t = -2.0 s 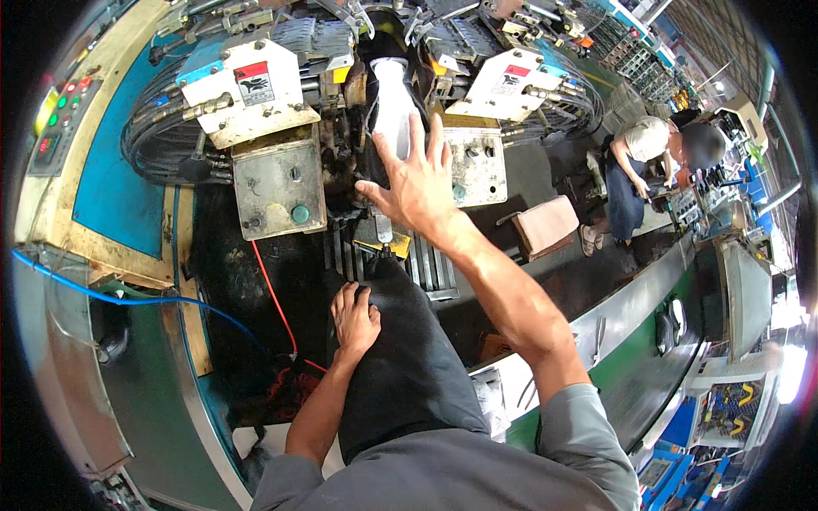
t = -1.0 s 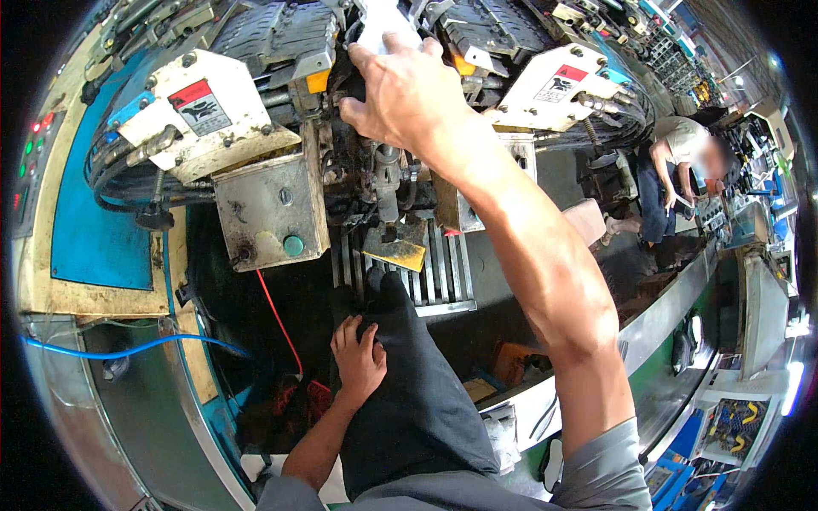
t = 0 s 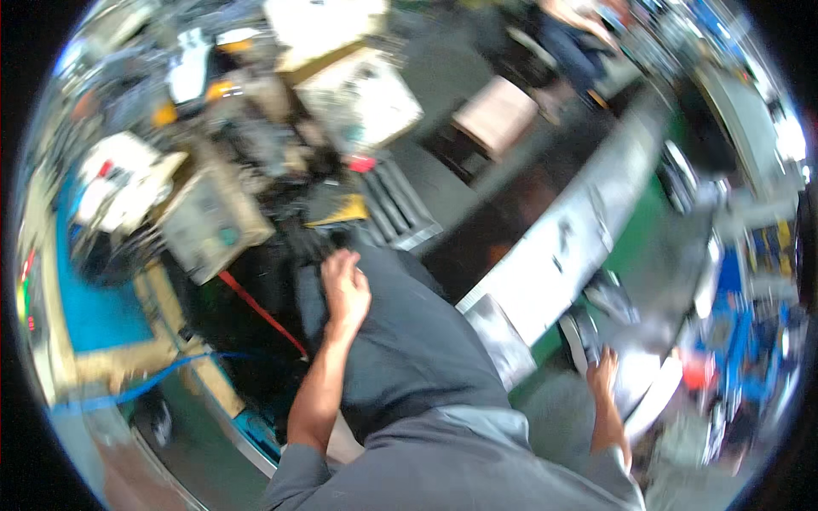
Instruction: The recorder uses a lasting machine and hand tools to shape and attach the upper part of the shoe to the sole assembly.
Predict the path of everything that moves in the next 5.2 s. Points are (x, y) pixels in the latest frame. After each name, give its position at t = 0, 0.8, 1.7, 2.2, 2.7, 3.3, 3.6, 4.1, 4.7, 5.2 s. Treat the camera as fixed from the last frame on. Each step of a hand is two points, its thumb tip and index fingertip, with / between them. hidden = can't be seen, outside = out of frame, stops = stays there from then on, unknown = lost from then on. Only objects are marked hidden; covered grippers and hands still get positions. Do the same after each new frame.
black shoe with white insole: (189, 66) (189, 66) (189, 66) (189, 66) (189, 66) (189, 66) (189, 66) (189, 66) (189, 66) (247, 122)
black shoe with white insole: (580, 339) (569, 321) (353, 428) (353, 428) (373, 397) (389, 361) (398, 356) (404, 350) (387, 344) (318, 209)
left hand: (356, 272)/(356, 256) (489, 305)/(485, 277) (341, 329)/(341, 292) (344, 329)/(340, 298) (367, 312)/(367, 285) (377, 306)/(369, 282) (386, 300)/(372, 283) (411, 359)/(386, 319) (355, 271)/(354, 260) (213, 125)/(228, 116)
right hand: (593, 365)/(604, 345) (555, 334)/(560, 315) (367, 349)/(362, 287) (365, 354)/(355, 297) (379, 332)/(364, 270) (388, 305)/(378, 264) (390, 298)/(391, 263) (439, 367)/(437, 311) (434, 379)/(410, 356) (410, 300)/(386, 252)

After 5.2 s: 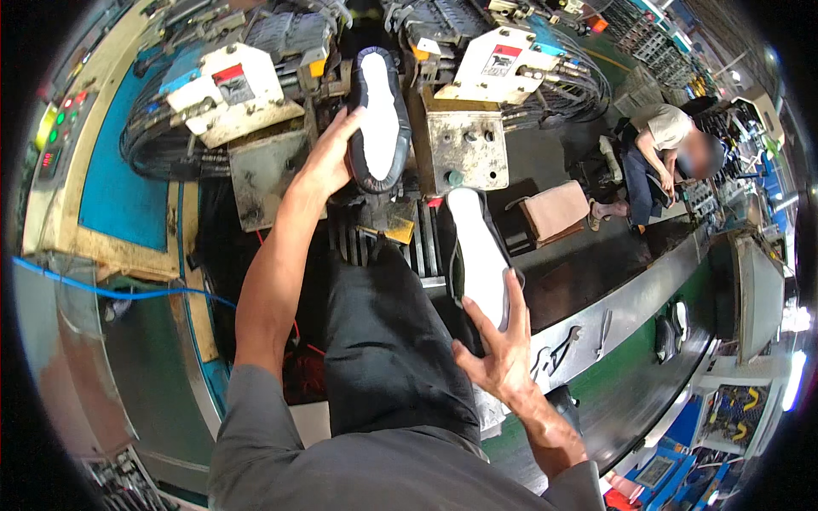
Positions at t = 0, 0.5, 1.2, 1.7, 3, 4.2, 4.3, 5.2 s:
black shoe with white insole: (378, 119) (297, 231) (341, 324) (343, 318) (396, 297) (405, 337) (400, 338) (404, 378)
black shoe with white insole: (479, 266) (388, 96) (389, 124) (374, 110) (361, 30) hidden hidden hidden
silver lasting pliers: (539, 364) (539, 364) (539, 364) (539, 364) hidden (532, 374) (520, 362) (476, 373)
left hand: (359, 107)/(367, 104) (259, 269)/(282, 225) (327, 336)/(323, 309) (328, 332)/(326, 301) (379, 304)/(383, 282) (413, 377)/(381, 332) (408, 381)/(375, 335) (427, 370)/(415, 326)
right hand: (462, 345)/(467, 303) (372, 167)/(377, 116) (380, 208)/(390, 186) (358, 174)/(377, 112) (335, 81)/(346, 43) (535, 371)/(529, 368) (519, 360)/(508, 359) (473, 382)/(473, 385)

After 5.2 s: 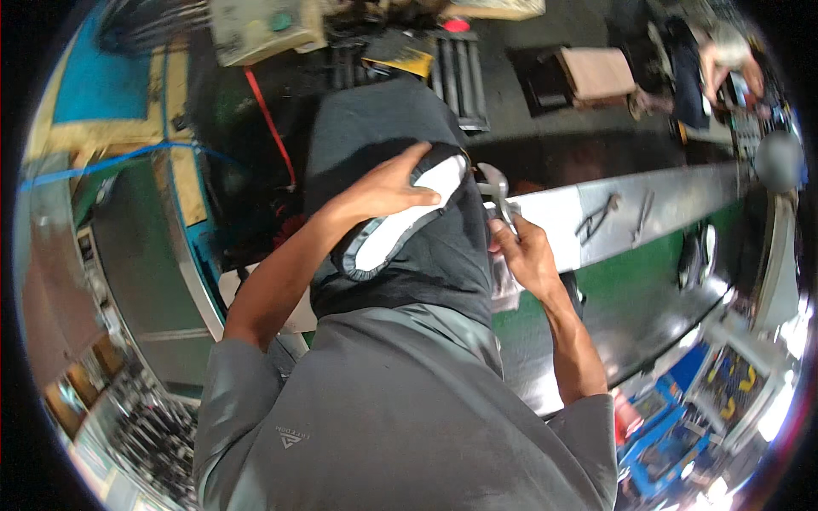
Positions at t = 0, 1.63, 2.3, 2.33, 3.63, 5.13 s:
black shoe with white insole: (404, 213) (431, 195) (450, 202) (447, 203) (418, 218) (109, 183)
silver lasting pliers: (500, 202) (436, 204) (450, 205) (447, 208) (456, 234) (445, 183)
left hand: (434, 201)/(423, 145) (381, 178)/(374, 168) (408, 188)/(406, 167) (407, 193)/(403, 168) (410, 261)/(402, 174) (168, 137)/(180, 131)
right hand: (494, 225)/(493, 233) (454, 239)/(460, 227) (460, 241)/(470, 240) (460, 241)/(470, 241) (474, 255)/(484, 237) (440, 212)/(445, 203)

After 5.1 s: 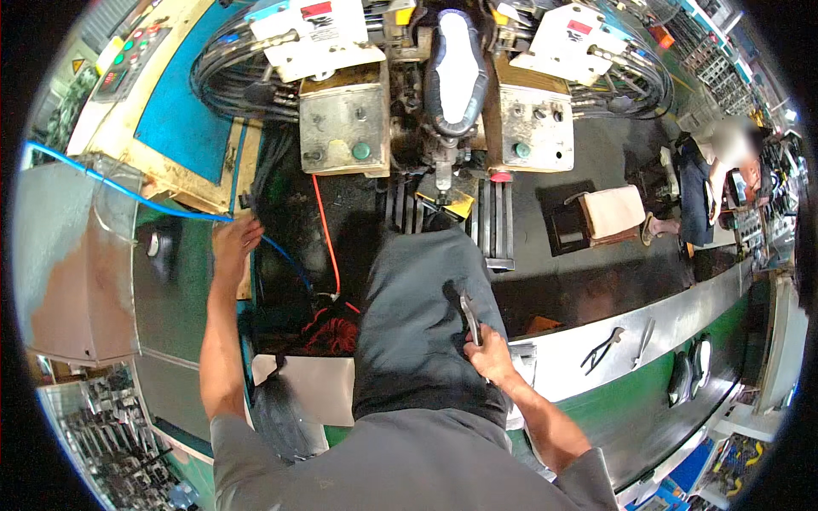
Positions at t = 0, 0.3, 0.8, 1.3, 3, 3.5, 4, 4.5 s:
black shoe with white insole: (455, 73) (455, 73) (460, 119) (452, 303) (451, 305) (439, 304) (443, 308) (480, 332)
silver lasting pliers: (470, 319) (498, 325) (543, 304) (475, 342) (473, 275) (472, 325) (510, 280) (528, 344)
left hand: (234, 223)/(244, 221) (385, 85)/(398, 86) (436, 125)/(432, 91) (432, 307)/(432, 287) (445, 320)/(423, 286) (437, 322)/(425, 287) (440, 328)/(427, 291) (431, 351)/(442, 318)
right hand: (466, 345)/(470, 338) (478, 339)/(474, 331) (524, 328)/(527, 307) (504, 352)/(497, 322) (497, 293)/(502, 284) (482, 353)/(489, 344) (505, 291)/(515, 286) (513, 368)/(520, 336)

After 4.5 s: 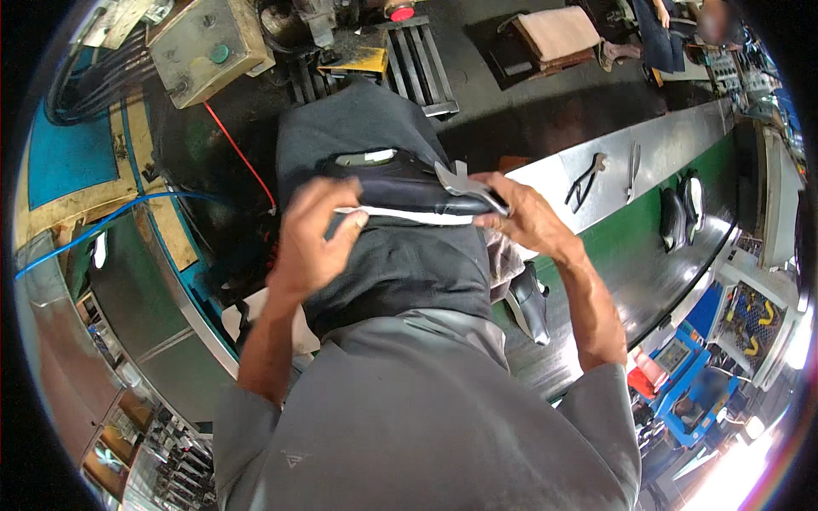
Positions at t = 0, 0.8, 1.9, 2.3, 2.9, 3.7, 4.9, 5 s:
black shoe with white insole: (409, 189) (410, 190) (114, 259) stops
black shoe with white insole: (528, 303) (528, 303) (528, 303) (535, 297) (562, 219) (344, 232) (396, 207) (402, 197)
silver lasting pliers: (470, 188) (478, 162) (557, 206) stops
left hand: (363, 232)/(361, 186) (399, 214)/(379, 164) (176, 175)/(183, 159) (264, 130)/(268, 117) (530, 228)/(515, 169) (315, 159)/(331, 109) (383, 142)/(392, 111) (386, 136)/(393, 114)
right hand: (476, 225)/(474, 181) (479, 204)/(488, 193) (547, 211)/(556, 212) (503, 329)/(537, 303) (547, 227)/(537, 209) (384, 239)/(401, 177) (378, 164)/(394, 105) (390, 156)/(401, 106)

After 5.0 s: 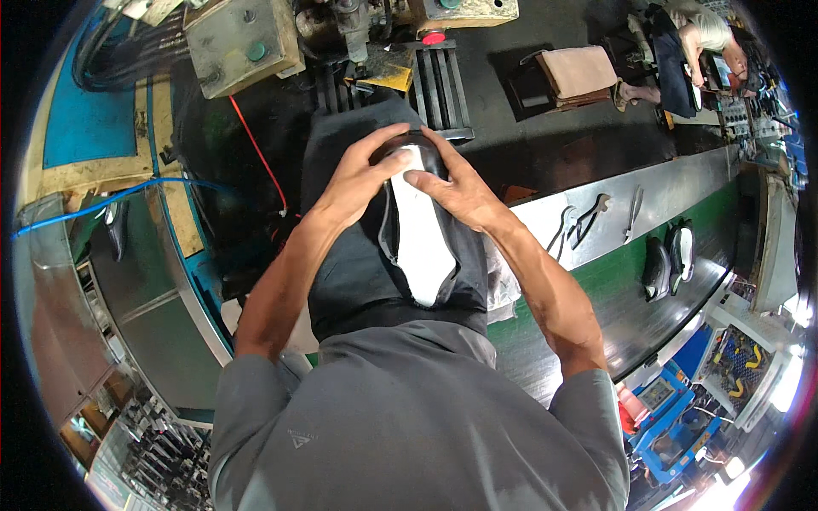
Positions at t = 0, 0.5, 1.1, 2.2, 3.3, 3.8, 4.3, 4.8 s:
black shoe with white insole: (419, 220) (431, 222) (434, 207) outside outside outside hidden hidden
left hand: (408, 159)/(417, 137) (412, 172)/(408, 149) (417, 237)/(416, 202) (349, 145)/(337, 120) (345, 148)/(333, 125) (341, 151)/(331, 126) (343, 148)/(334, 122) (335, 140)/(332, 117)
right hand: (410, 178)/(424, 130) (424, 172)/(430, 136) (432, 290)/(426, 235) outside outside outside outside (360, 10)/outside

